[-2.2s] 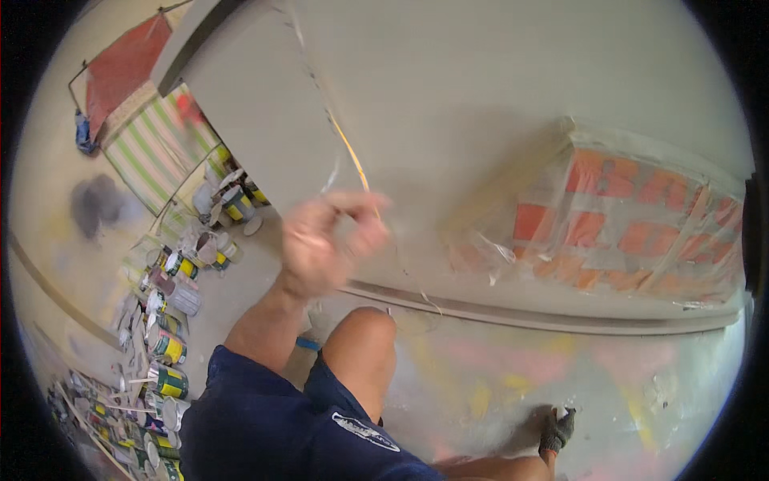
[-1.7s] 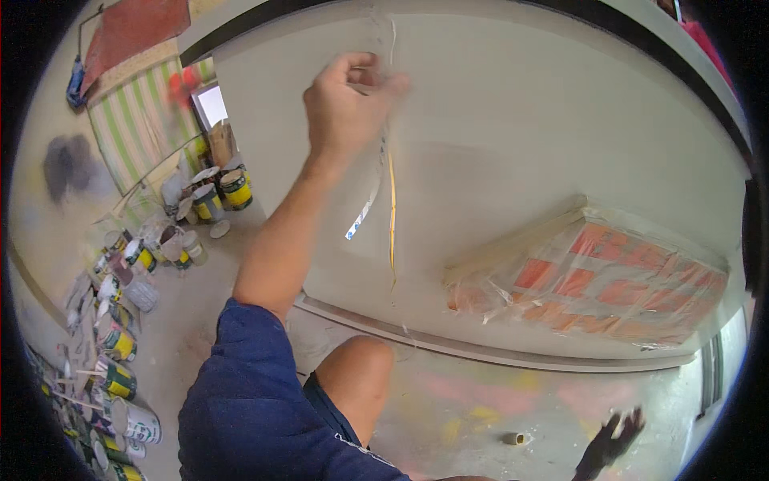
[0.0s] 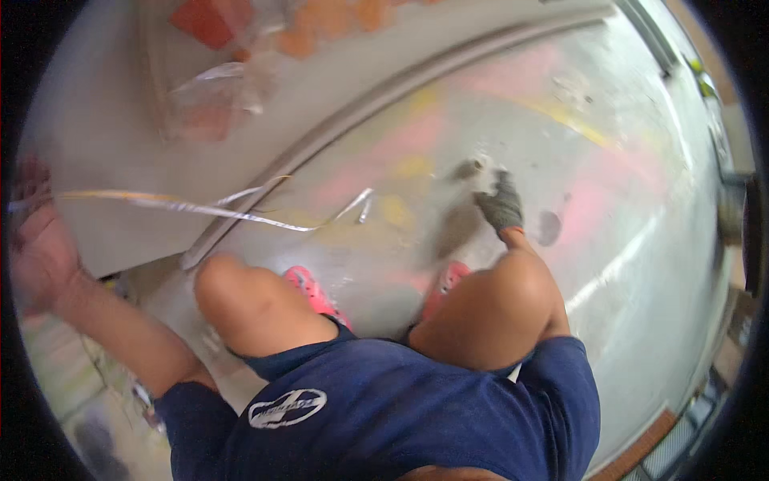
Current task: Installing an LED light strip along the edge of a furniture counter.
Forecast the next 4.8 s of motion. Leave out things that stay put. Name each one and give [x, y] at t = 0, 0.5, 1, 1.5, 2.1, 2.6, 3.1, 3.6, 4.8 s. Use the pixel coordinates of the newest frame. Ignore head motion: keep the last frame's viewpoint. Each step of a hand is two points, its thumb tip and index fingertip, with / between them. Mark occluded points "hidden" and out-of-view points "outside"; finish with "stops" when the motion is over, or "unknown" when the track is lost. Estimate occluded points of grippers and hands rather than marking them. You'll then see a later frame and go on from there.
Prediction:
thin LED light strip: [168, 204] [92, 191] [57, 196] hidden [53, 180] [69, 184] [65, 188] [71, 182] [88, 202]
small white glue bottle: [481, 164] [488, 156] outside hidden hidden hidden hidden hidden hidden
right hand: [479, 198]/[501, 177] [488, 158]/[491, 146] unknown

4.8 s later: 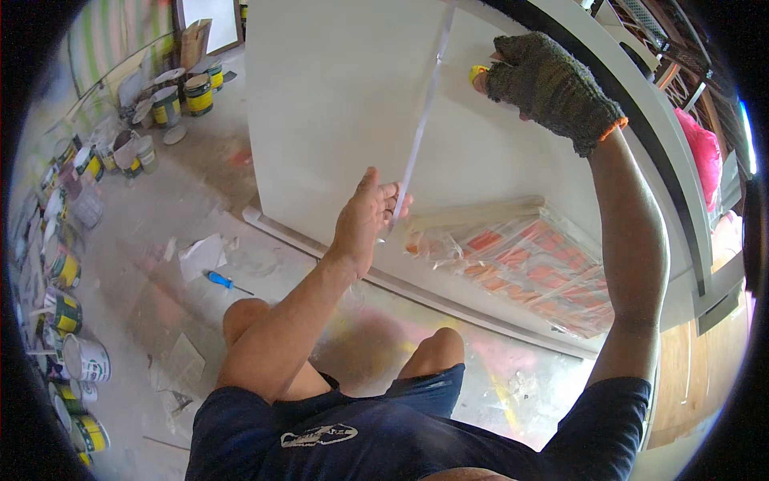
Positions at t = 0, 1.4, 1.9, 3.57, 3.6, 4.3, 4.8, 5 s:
thin LED light strip: [402, 192] [398, 203] [399, 205] [399, 211] [399, 211] stops
small white glue bottle: [505, 103] [501, 109] [493, 95] [468, 180] [468, 180] [456, 211] [449, 229] [447, 236]
right hand: [482, 74]/[510, 82] [483, 113]/[499, 102] [478, 107]/[499, 79] [454, 189]/[467, 172] [454, 190]/[466, 175] [444, 224]/[455, 198] [440, 233]/[447, 210] [439, 244]/[445, 225]

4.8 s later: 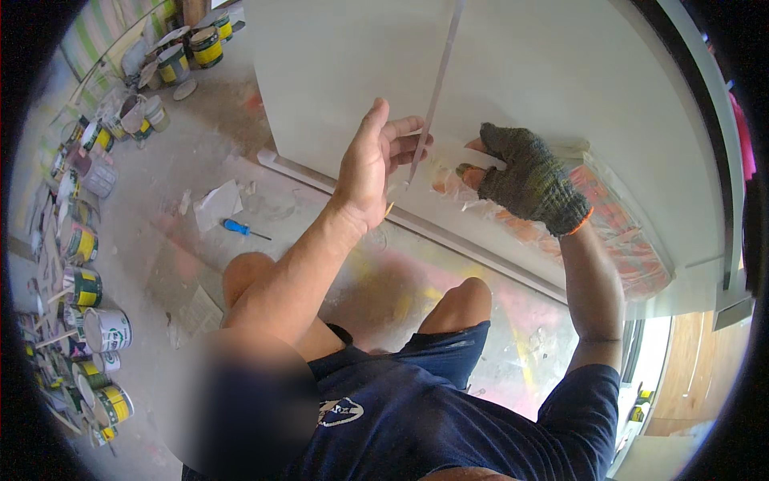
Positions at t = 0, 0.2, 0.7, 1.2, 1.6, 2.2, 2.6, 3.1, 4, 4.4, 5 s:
thin LED light strip: [421, 147] [423, 147] [422, 151] [421, 154] [423, 150] [421, 148] [416, 135] [413, 138] [391, 139] [402, 151] [457, 92]
small white glue bottle: [483, 160] [478, 169] [481, 174] [471, 186] [464, 196] [533, 299] [467, 358] [468, 355] [475, 357] stops
left hand: [379, 99]/[428, 126] [382, 100]/[428, 127] [379, 104]/[427, 131] [381, 101]/[423, 134] [380, 101]/[424, 133] [378, 101]/[421, 128] [377, 101]/[412, 121] [387, 96]/[414, 117] [408, 133]/[404, 125] [411, 140]/[398, 118] outside
right hand: [470, 168]/[477, 143] [468, 180]/[475, 160] [465, 186]/[472, 169] [460, 200]/[464, 177] [453, 209]/[457, 188] [522, 295]/[528, 294] [456, 365]/[461, 369] [465, 351]/[470, 358] [374, 181]/[376, 178] [401, 192]/[398, 186] [479, 216]/[476, 211]

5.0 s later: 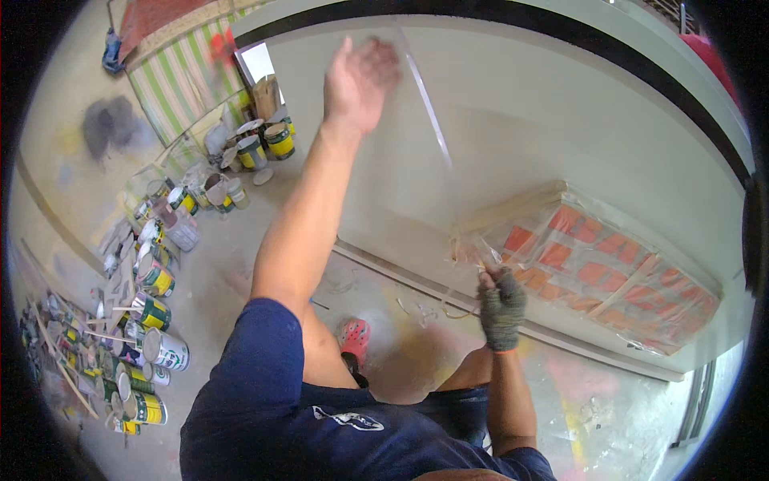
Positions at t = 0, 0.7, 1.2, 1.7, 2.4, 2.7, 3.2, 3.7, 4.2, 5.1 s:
thin LED light strip: [451, 171] [586, 161] [609, 150] [620, 107] [681, 161] [679, 167] [675, 152] stops
left hand: [343, 43]/[380, 45] [328, 19]/[374, 8] [332, 16]/[381, 3] [331, 22]/outside [340, 21]/[388, 1] [352, 15]/[404, 1] [354, 12]/[410, 1] [386, 12]/outside [475, 23]/[538, 11] [425, 21]/outside
right hand: [484, 276]/[483, 272] [643, 229]/[630, 231] [635, 212]/[654, 213] [669, 166]/[673, 164] [689, 136]/[695, 146] [689, 131]/[694, 138] [693, 128]/[692, 135] [694, 130]/[694, 136] [697, 132]/[697, 139] [698, 134]/[702, 131]

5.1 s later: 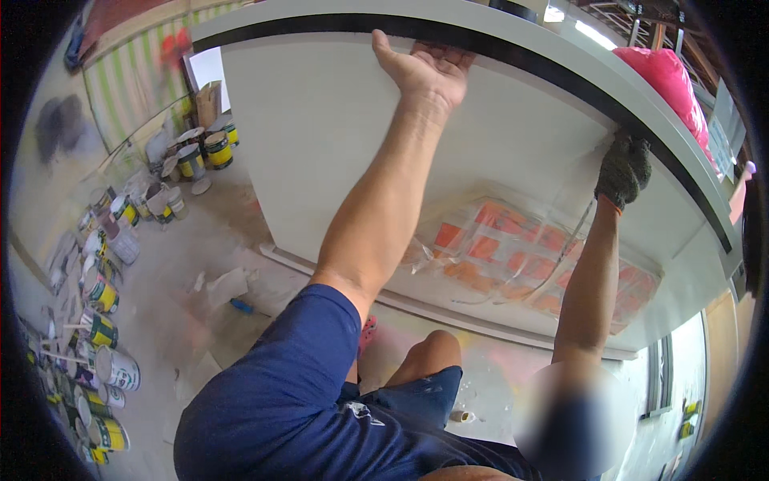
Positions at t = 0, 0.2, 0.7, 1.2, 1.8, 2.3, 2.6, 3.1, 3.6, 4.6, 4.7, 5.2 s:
left hand: [369, 37]/[439, 19] [313, 38]/[379, 15] [344, 40]/[408, 18] [484, 57]/[528, 47] [493, 60]/[532, 48] [504, 60]/[552, 57] [515, 64]/[562, 64] [516, 63]/[556, 62] [513, 66]/[551, 63] [505, 58]/[541, 52] [501, 58]/[539, 52] [449, 37]/[500, 35]

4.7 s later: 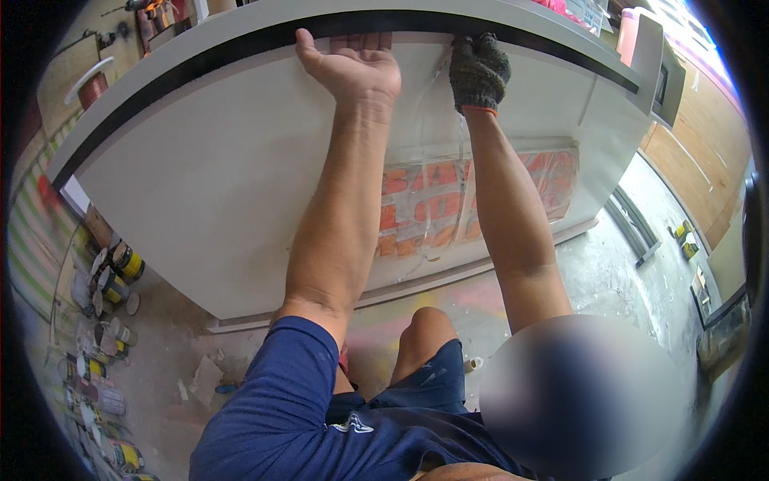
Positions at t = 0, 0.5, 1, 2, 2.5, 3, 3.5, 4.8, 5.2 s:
thin LED light strip: [440, 67] [443, 63] [438, 67] [441, 62] [445, 63] [458, 139] [463, 126] [449, 167] [444, 149]
left hand: [297, 38]/[338, 9] [238, 50]/[294, 17] [123, 119]/[156, 76] [233, 54]/[295, 28] [272, 40]/[319, 15] [286, 26]/outside [353, 13]/[382, 0] [363, 13]/outside [371, 11]/[385, 11]
right hand: [462, 38]/[469, 42] [465, 36]/[471, 34] [464, 36]/[473, 34] [464, 38]/[469, 45] [463, 38]/[468, 41] [455, 40]/[465, 40] [461, 40]/[468, 42] [508, 109]/[511, 93] [452, 72]/[456, 75]

